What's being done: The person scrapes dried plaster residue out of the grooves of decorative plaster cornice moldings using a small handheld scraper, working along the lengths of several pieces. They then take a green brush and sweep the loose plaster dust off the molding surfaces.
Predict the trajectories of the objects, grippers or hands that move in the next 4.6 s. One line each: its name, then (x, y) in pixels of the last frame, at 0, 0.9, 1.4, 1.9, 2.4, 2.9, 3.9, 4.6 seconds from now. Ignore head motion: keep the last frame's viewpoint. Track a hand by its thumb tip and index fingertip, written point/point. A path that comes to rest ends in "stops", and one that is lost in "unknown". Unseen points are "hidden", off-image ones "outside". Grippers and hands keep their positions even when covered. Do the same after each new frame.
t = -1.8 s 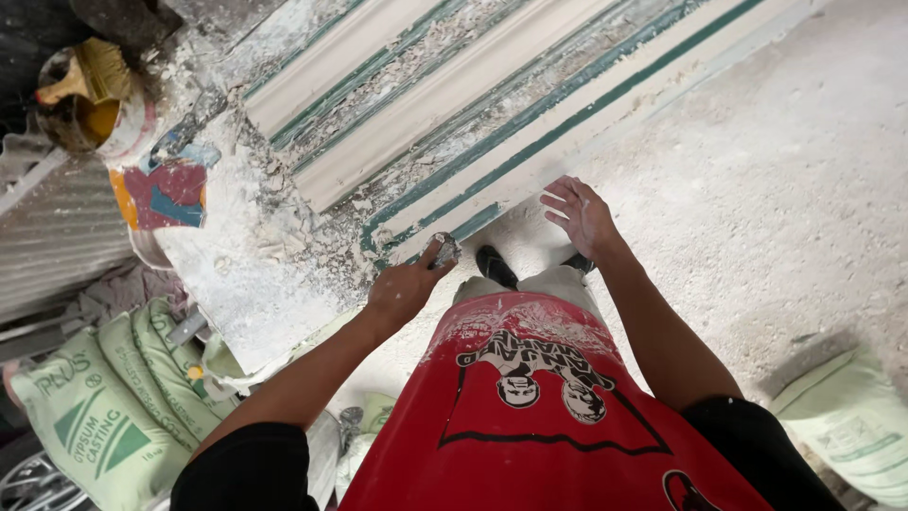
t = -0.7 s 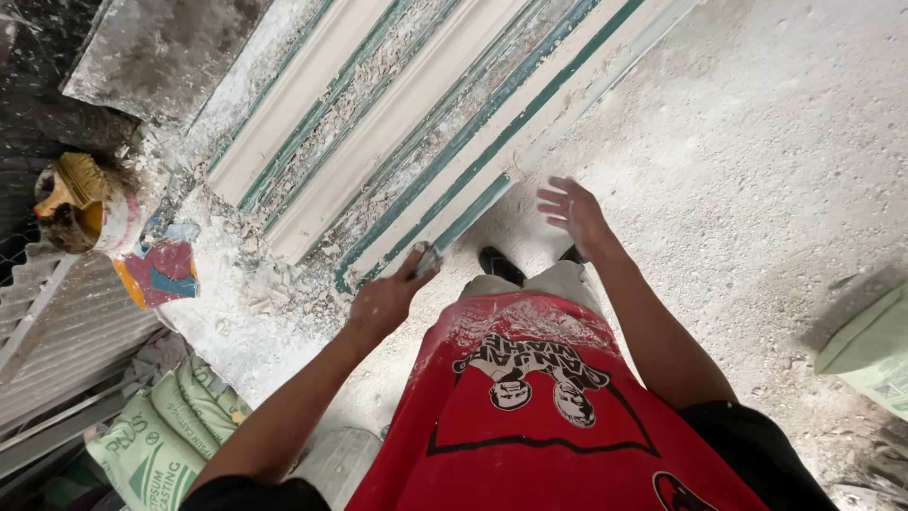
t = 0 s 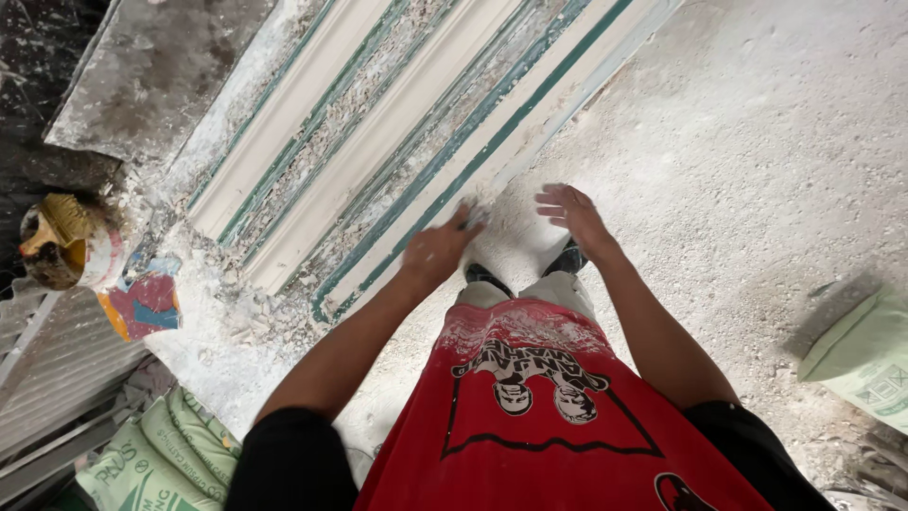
small metal scraper: (472, 217) (459, 229) (518, 154) (569, 96) (567, 108) (600, 72) (566, 107) (614, 59)
left hand: (447, 248)/(485, 226) (428, 254)/(470, 237) (490, 188)/(530, 170) (554, 115)/(587, 98) (556, 136)/(585, 116) (601, 95)/(621, 77) (535, 133)/(581, 116) (589, 93)/(632, 70)
right hand: (556, 179)/(541, 183) (572, 125)/(542, 135) (583, 123)/(576, 115) (606, 134)/(606, 139) (599, 131)/(579, 127) (611, 114)/(602, 101) (726, 9)/outside outside

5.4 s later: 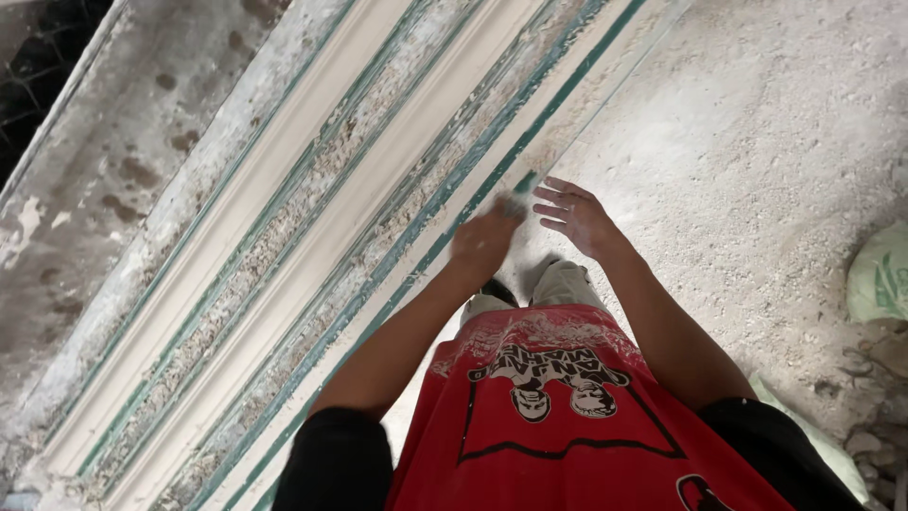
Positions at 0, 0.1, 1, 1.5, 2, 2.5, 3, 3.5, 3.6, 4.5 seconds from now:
small metal scraper: (512, 207) (485, 232) (505, 204) (548, 152) (560, 136) (610, 87) (612, 75) (582, 117) (621, 67) (559, 145)
left hand: (506, 230)/(525, 214) (474, 262)/(501, 240) (494, 231)/(522, 206) (532, 183)/(564, 155) (545, 169)/(572, 145) (606, 112)/(618, 93) (613, 95)/(613, 94) (573, 143)/(598, 125) (606, 95)/(633, 73) (539, 175)/(574, 150)
right hand: (555, 190)/(541, 176) (552, 194)/(542, 179) (570, 141)/(556, 141) (577, 134)/(566, 140) (601, 121)/(581, 122) (618, 122)/(608, 117) (626, 130)/(616, 132) (648, 110)/(641, 126) (647, 93)/(639, 114) (676, 18)/(667, 23)

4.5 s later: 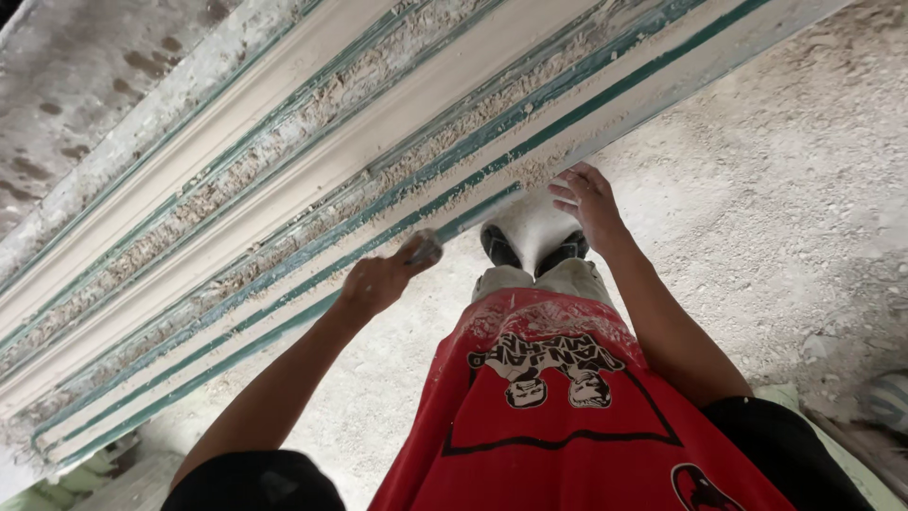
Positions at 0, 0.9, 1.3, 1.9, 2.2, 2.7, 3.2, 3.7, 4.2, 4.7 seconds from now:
small metal scraper: (424, 250) (564, 166) (561, 166) (492, 209) (648, 112) (501, 199) (553, 168) (696, 89) (571, 168) (638, 123)
left hand: (394, 272)/(435, 259) (542, 195)/(561, 186) (563, 182)/(579, 167) (469, 228)/(504, 219) (626, 144)/(650, 131) (469, 221)/(520, 207) (536, 192)/(564, 182) (691, 117)/(696, 111) (543, 194)/(586, 182) (614, 146)/(660, 129)
right hand: (569, 174)/(565, 172) (573, 183)/(571, 160) (591, 191)/(587, 177) (610, 191)/(613, 193) (636, 156)/(633, 170) (660, 116)/(649, 120) (675, 105)/(658, 109) (747, 86)/(693, 95) (750, 87)/(700, 100) (835, 29)/(777, 50)

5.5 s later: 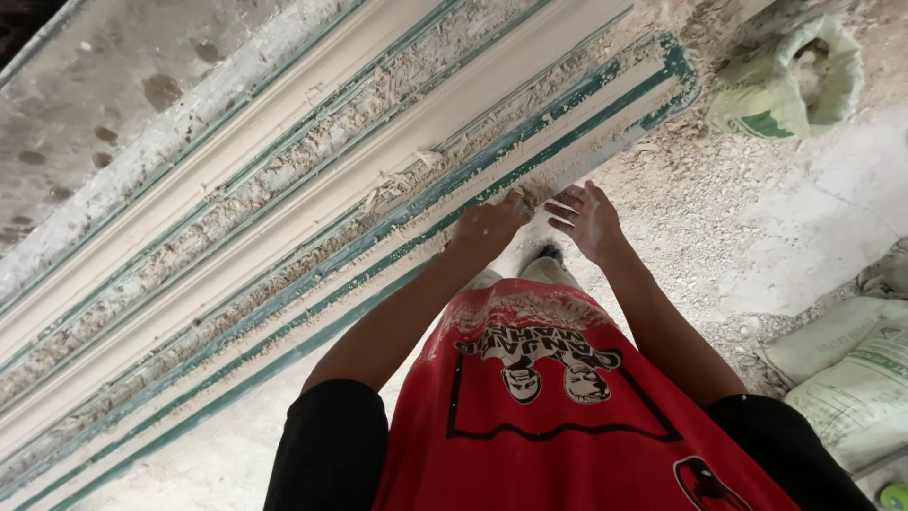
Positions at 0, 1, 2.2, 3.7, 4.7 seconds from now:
small metal scraper: (522, 200) (555, 183) (485, 232) (603, 146) (671, 100)
left hand: (513, 218)/(516, 204) (552, 202)/(549, 186) (474, 250)/(503, 235) (604, 166)/(605, 147) (683, 114)/(680, 106)
right hand: (590, 179)/(560, 185) (604, 183)/(566, 182) (625, 167)/(618, 155) (636, 149)/(619, 139) (645, 155)/(634, 155)

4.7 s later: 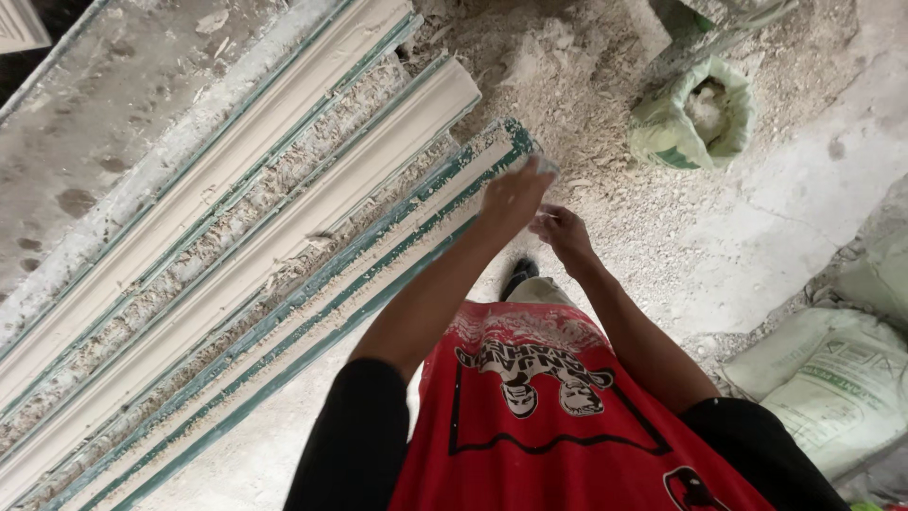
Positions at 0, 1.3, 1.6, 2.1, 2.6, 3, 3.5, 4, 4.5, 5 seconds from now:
small metal scraper: (541, 166) (434, 315) (411, 307) (393, 323) (353, 360) (312, 467) outside outside outside outside
left hand: (551, 179)/(553, 170) (447, 302)/(435, 303) (418, 299)/(398, 306) (410, 324)/(410, 322) (373, 375)/(356, 373) (340, 462)/(336, 469) outside outside outside outside
right hand: (539, 210)/(535, 207) (524, 263)/(521, 254) (502, 248)/(502, 240) (500, 272)/(499, 263) (447, 314)/(444, 295) (345, 418)/(343, 400) (267, 479)/(268, 468) outside outside outside

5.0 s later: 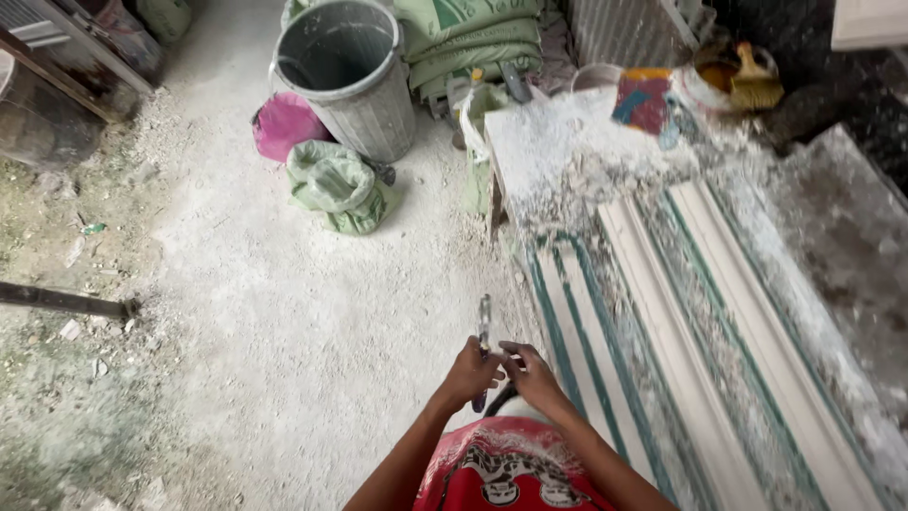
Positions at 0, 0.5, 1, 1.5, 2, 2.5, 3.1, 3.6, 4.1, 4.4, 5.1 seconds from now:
small metal scraper: (484, 336) (501, 289) (549, 214) (593, 229) (580, 219) (598, 210) (579, 166) (581, 110) (595, 136) (605, 151) (627, 190)
left hand: (499, 355)/(492, 351) (517, 286)/(516, 288) (533, 243)/(539, 217) (565, 247)/(575, 237) (558, 236)/(573, 221) (574, 227)/(582, 220) (564, 191)/(572, 174) (589, 123)/(582, 120) (532, 131)/(524, 137) (510, 146)/(506, 147) (612, 184)/(611, 191)
right hand: (504, 358)/(501, 345) (539, 304)/(536, 310) (616, 315)/(612, 319) (600, 315)/(595, 320) (601, 309)/(598, 310) (599, 296)/(599, 296) (593, 274)/(588, 277) (588, 265)/(584, 267) (580, 265)/(575, 267) (577, 259)/(574, 260) (594, 331)/(588, 336)

